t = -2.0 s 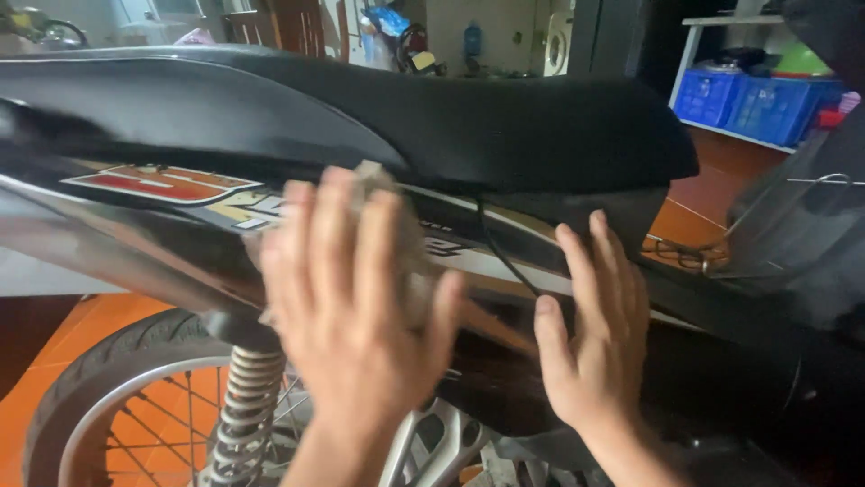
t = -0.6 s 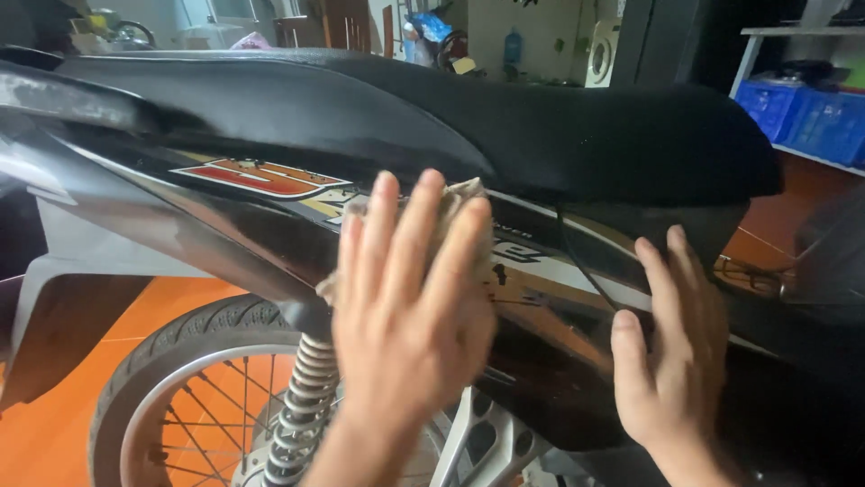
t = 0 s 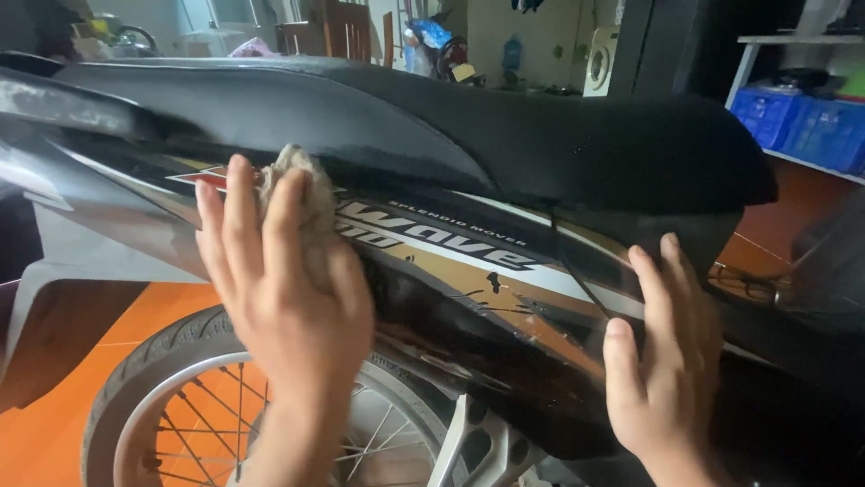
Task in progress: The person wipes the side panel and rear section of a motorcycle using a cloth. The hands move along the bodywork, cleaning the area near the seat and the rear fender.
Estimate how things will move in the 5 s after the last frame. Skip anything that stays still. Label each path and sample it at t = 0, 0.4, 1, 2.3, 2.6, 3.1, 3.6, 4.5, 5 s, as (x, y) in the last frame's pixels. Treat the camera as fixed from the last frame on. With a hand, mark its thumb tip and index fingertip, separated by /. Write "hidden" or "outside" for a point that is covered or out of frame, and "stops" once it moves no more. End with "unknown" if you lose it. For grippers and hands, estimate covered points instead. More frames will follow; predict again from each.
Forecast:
grey cleaning cloth: (295, 210) (309, 205) (431, 263) (352, 213) (464, 263) (467, 266) (398, 232) (430, 247) (404, 236)
left hand: (329, 231)/(320, 172) (341, 224)/(335, 183) (452, 270)/(461, 227) (394, 234)/(367, 183) (493, 278)/(509, 224) (488, 283)/(503, 229) (417, 229)/(436, 192) (454, 262)/(472, 213) (424, 256)/(435, 204)

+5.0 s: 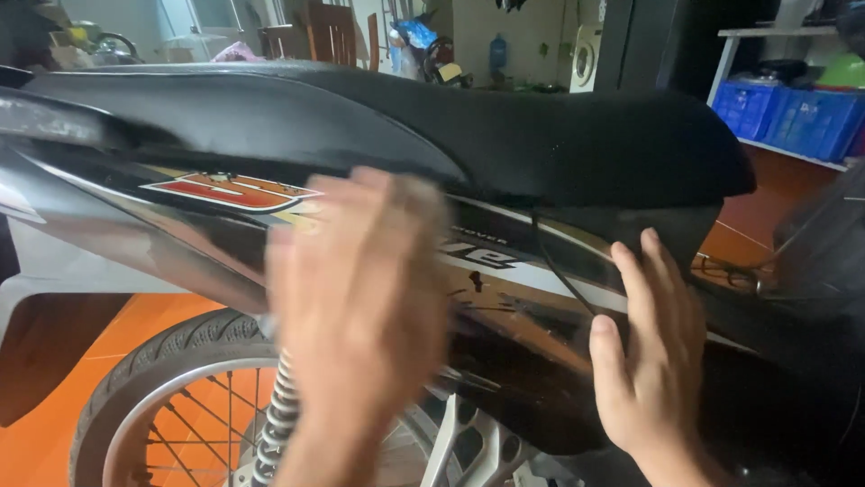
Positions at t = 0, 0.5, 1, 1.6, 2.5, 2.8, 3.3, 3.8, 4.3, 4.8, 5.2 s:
grey cleaning cloth: (385, 237) (301, 205) (313, 212) (264, 201) (353, 217) (249, 193) (279, 189) (331, 197) (488, 269) (513, 318) (518, 295)
left hand: (406, 257)/(416, 204) (319, 223)/(340, 194) (324, 229)/(327, 189) (292, 227)/(286, 179) (360, 236)/(371, 187) (276, 221)/(257, 173) (312, 218)/(288, 166) (361, 234)/(341, 174) (536, 321)/(540, 242) (509, 296)/(521, 239) (522, 306)/(503, 233)
right hand: (606, 319)/(620, 250) (604, 317)/(617, 249) (605, 320)/(619, 250) (608, 316)/(622, 247) (608, 315)/(623, 249) (606, 315)/(622, 247) (605, 313)/(619, 248) (603, 315)/(619, 249) (532, 354)/(548, 311) (580, 324)/(593, 337) (528, 349)/(537, 266)

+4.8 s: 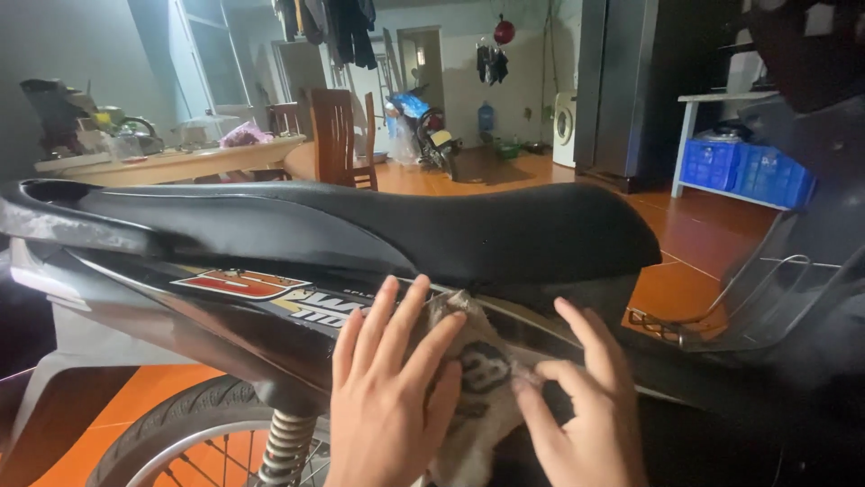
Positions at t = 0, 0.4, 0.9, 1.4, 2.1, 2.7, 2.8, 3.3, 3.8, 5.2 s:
grey cleaning cloth: (462, 379) (463, 361) (638, 425) (683, 413) (742, 392) (747, 411) (750, 413) (778, 409) (768, 430) (821, 433)
left hand: (455, 362)/(462, 317) (468, 369)/(451, 312) (475, 374)/(460, 320) (477, 353)/(460, 321) (580, 364)/(575, 341) (629, 365)/(625, 350) (630, 370)/(623, 350) (629, 361)/(620, 334) (633, 365)/(626, 338) (627, 369)/(619, 337)
right hand: (519, 382)/(531, 392) (471, 404)/(474, 338) (675, 460)/(644, 400) (736, 454)/(704, 402) (784, 431)/(756, 375) (784, 452)/(759, 392) (777, 447)/(759, 389) (805, 445)/(791, 386) (796, 463)/(781, 407) (810, 459)/(833, 419)

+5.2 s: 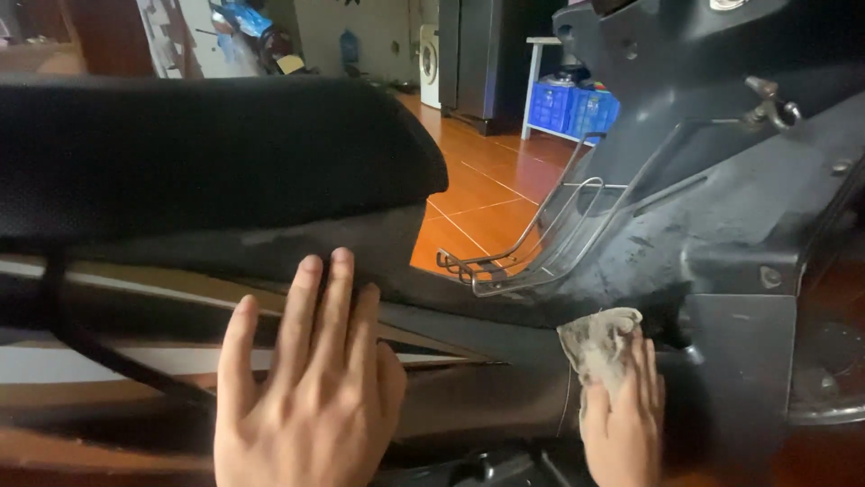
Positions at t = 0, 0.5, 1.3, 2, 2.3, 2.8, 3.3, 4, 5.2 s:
grey cleaning cloth: (601, 352) (643, 357) (629, 363) (513, 357) (491, 367) (499, 348) (517, 343) (565, 328) (497, 379)
right hand: (592, 379)/(611, 337) (636, 385)/(651, 339) (613, 365)/(624, 345) (519, 395)/(514, 331) (505, 388)/(506, 331) (499, 391)/(496, 322) (517, 379)/(513, 319) (549, 368)/(548, 317) (477, 419)/(490, 350)

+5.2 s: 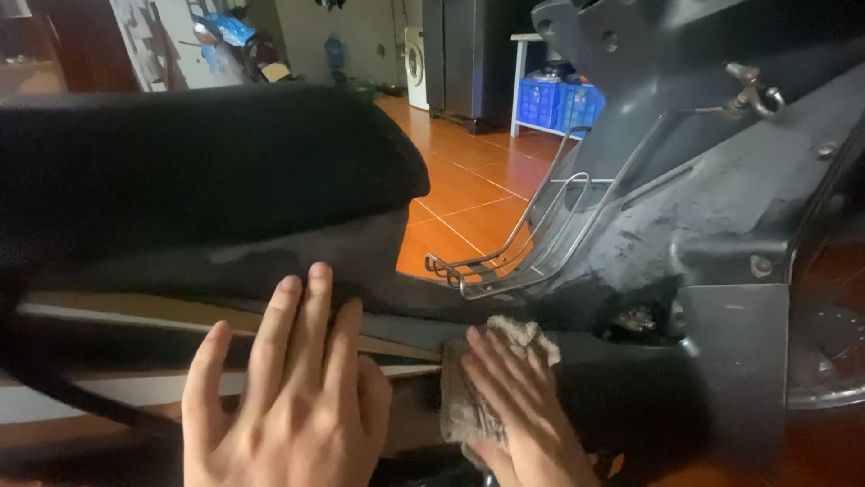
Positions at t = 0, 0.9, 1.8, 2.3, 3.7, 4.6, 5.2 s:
grey cleaning cloth: (492, 379) (502, 355) (504, 365) (535, 347) (559, 338) (506, 367) (535, 367)
right hand: (473, 420)/(483, 350) (503, 395)/(505, 332) (498, 413)/(502, 351) (539, 360)/(528, 317) (552, 382)/(546, 329) (513, 360)/(509, 341) (531, 410)/(526, 360)

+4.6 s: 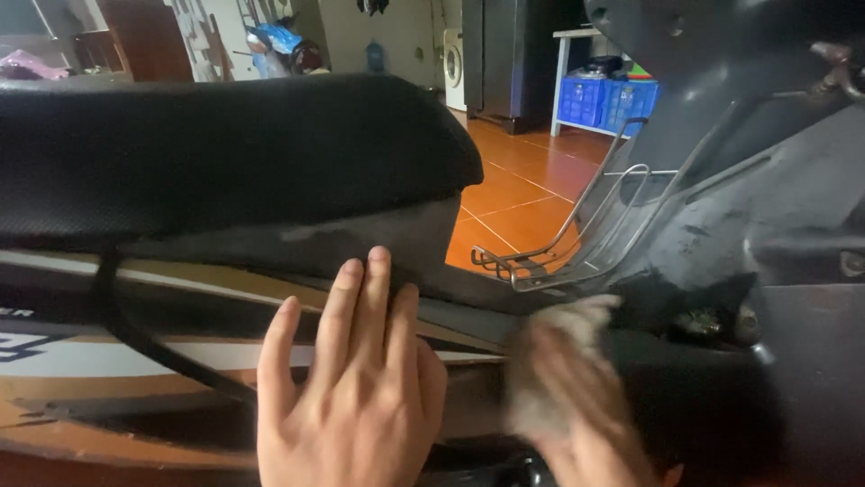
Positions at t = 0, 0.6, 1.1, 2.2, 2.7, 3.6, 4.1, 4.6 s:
grey cleaning cloth: (554, 365) (586, 366) (632, 347) (571, 367) (556, 372) (572, 352) (621, 325) (607, 348)
right hand: (561, 359)/(558, 339) (581, 412)/(577, 359) (605, 388)/(613, 329) (556, 419)/(563, 352) (551, 427)/(554, 351) (571, 402)/(560, 327) (614, 361)/(597, 307) (590, 388)/(595, 328)

